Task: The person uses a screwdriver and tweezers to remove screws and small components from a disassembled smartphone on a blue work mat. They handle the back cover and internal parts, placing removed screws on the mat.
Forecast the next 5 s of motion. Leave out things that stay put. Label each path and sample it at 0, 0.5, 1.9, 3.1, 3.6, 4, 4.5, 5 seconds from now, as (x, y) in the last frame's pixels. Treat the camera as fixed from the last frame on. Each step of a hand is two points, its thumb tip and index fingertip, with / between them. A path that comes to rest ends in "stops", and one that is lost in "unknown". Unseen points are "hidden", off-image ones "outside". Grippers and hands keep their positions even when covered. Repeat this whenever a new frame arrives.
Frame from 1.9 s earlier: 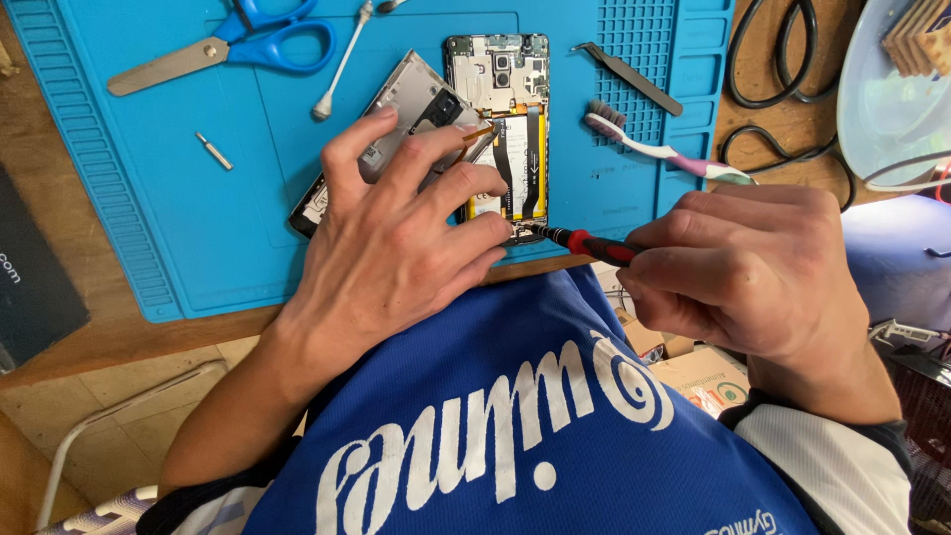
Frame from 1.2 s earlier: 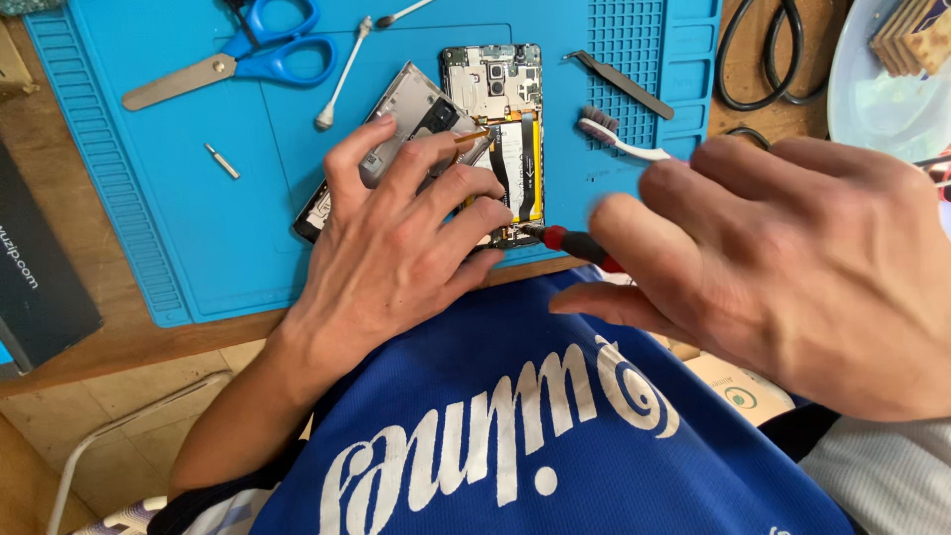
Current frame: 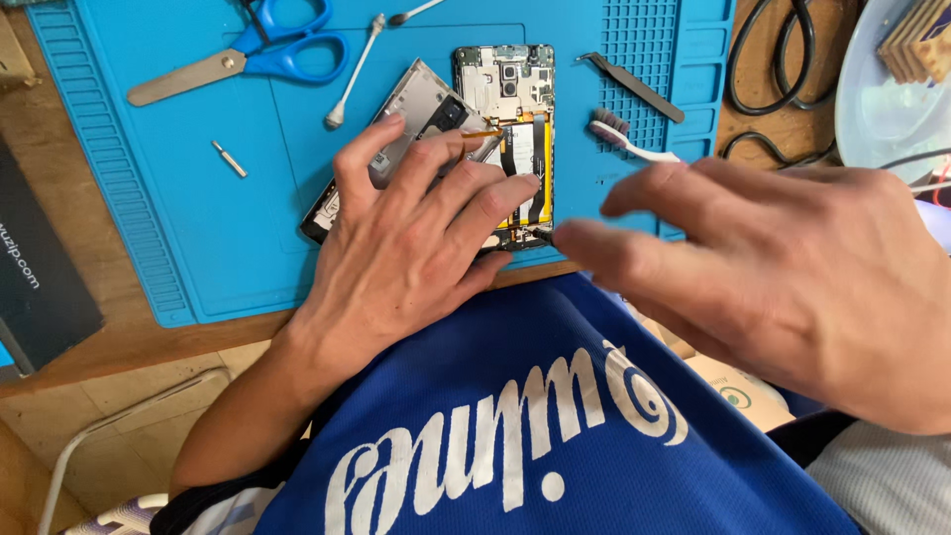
red and black precision screwdriver: (610, 245) (634, 241) (657, 217) (796, 165) (757, 192) (764, 194) (822, 244) (808, 259)
small silver screwdriver bit: hidden (534, 227) (532, 228) (684, 98) (620, 175) (622, 178) (635, 256) (629, 278)
left hand: (502, 239)/(526, 177) (500, 240)/(531, 165) (513, 242)/(521, 202) (527, 224)/(524, 220) (537, 193)/(536, 212) (556, 185)/(548, 211) (650, 248)/(620, 203) (651, 267)/(632, 252)
right hand: (614, 254)/(580, 230) (581, 281)/(702, 233) (596, 252)/(721, 210) (814, 194)/(865, 185) (787, 201)/(803, 183) (792, 200)/(807, 185) (907, 261)/(897, 225) (884, 269)/(870, 236)

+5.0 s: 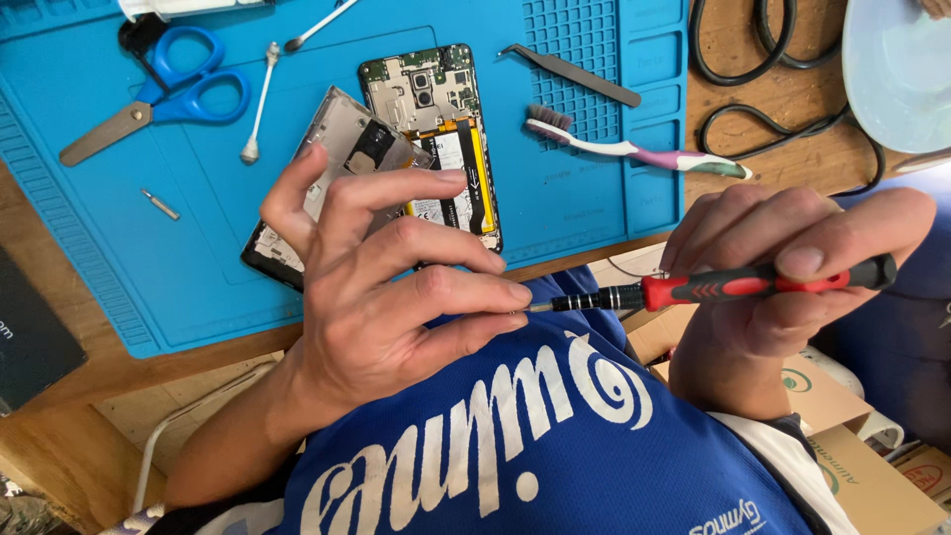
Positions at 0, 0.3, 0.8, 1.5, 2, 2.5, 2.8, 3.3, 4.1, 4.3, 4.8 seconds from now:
red and black precision screwdriver: (724, 287) (716, 253) (571, 303) (366, 312) (429, 258) (526, 211) (563, 199) (575, 194) (527, 295) (519, 290) (333, 245)
small silver screwdriver bit: (538, 308) (545, 240) (429, 295) (215, 291) (171, 137) stops
small silver screwdriver bit: (161, 205) (161, 205) (161, 205) (161, 205) (143, 198) hidden hidden hidden (400, 304) (386, 300) (221, 278)
left hand: (528, 310)/(519, 288) (506, 306)/(501, 295) (369, 309)/(365, 303) (97, 323)/(120, 324) (112, 221)/(106, 239) (124, 188)/(143, 245) (113, 167)/(147, 248) (153, 175)/(161, 261) (389, 312)/(366, 325) (364, 292)/(342, 310) (161, 287)/(164, 311)
right hand: (804, 302)/(797, 258) (790, 280)/(803, 237) (623, 330)/(654, 273) (400, 336)/(436, 286) (458, 277)/(502, 232) (557, 232)/(612, 188) (598, 217)/(647, 175) (606, 212)/(652, 177) (563, 322)/(593, 266) (557, 314)/(580, 260) (366, 255)/(375, 246)

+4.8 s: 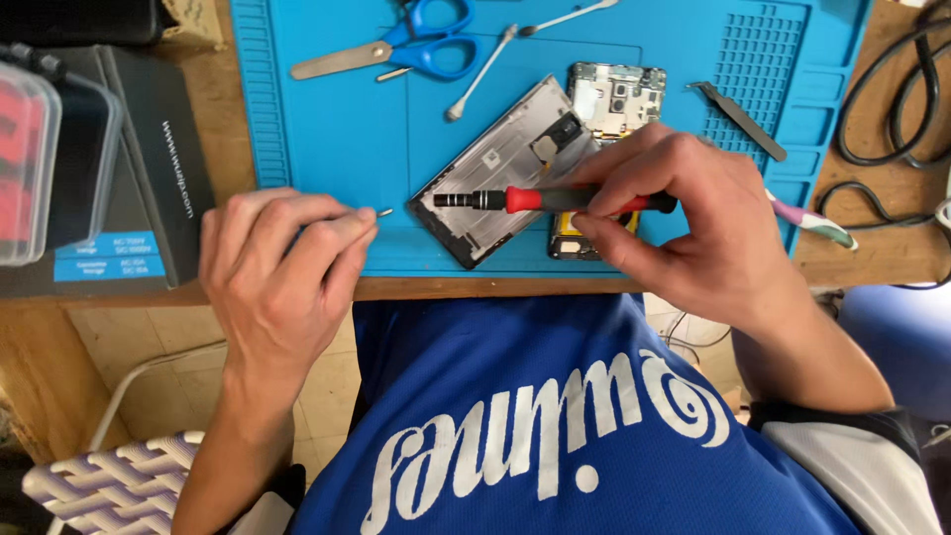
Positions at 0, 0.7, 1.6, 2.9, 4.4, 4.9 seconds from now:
red and black precision screwdriver: (557, 199) (472, 201) (465, 208) (467, 211) (445, 187) (405, 126)
small silver screwdriver bit: (382, 214) (382, 214) (382, 215) (367, 216) (360, 205) (359, 207)
left hand: (369, 201)/(366, 223) (360, 197)/(349, 228) (363, 203)/(347, 231) (337, 236)/(350, 245) (339, 233)/(344, 238) (338, 235)/(341, 248)
right hand: (580, 216)/(608, 207) (495, 193)/(507, 211) (486, 215)/(489, 200) (481, 224)/(486, 213) (455, 190)/(441, 181) (413, 110)/(387, 125)

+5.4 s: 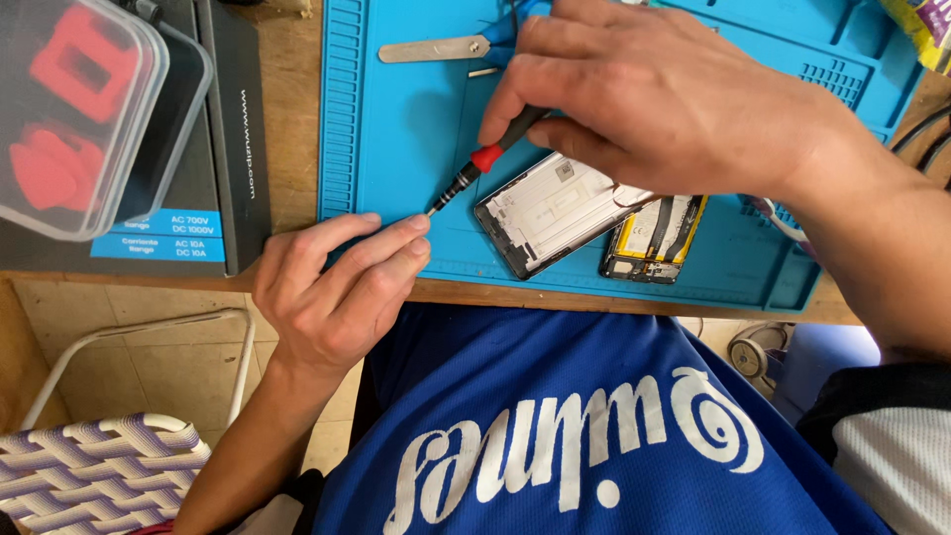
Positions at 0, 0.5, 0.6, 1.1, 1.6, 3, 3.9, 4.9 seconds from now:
red and black precision screwdriver: (513, 134) (654, 177) (728, 214) (922, 329) outside (910, 414) (864, 383) (917, 332)
small silver screwdriver bit: (429, 213) (493, 196) (558, 202) (793, 259) (849, 267) (778, 377) (738, 339) (752, 252)
left hand: (419, 236)/(419, 250) (443, 269)/(437, 267) (468, 287)/(469, 271) (708, 322)/(692, 304) (704, 283)/(695, 283) (803, 392)/(771, 360) (759, 339)/(736, 318) (690, 286)/(676, 271)
right hand: (533, 137)/(492, 133) (662, 210)/(664, 162) (744, 246)/(782, 206) outside outside (886, 448)/outside (844, 412)/(913, 401) (943, 372)/outside

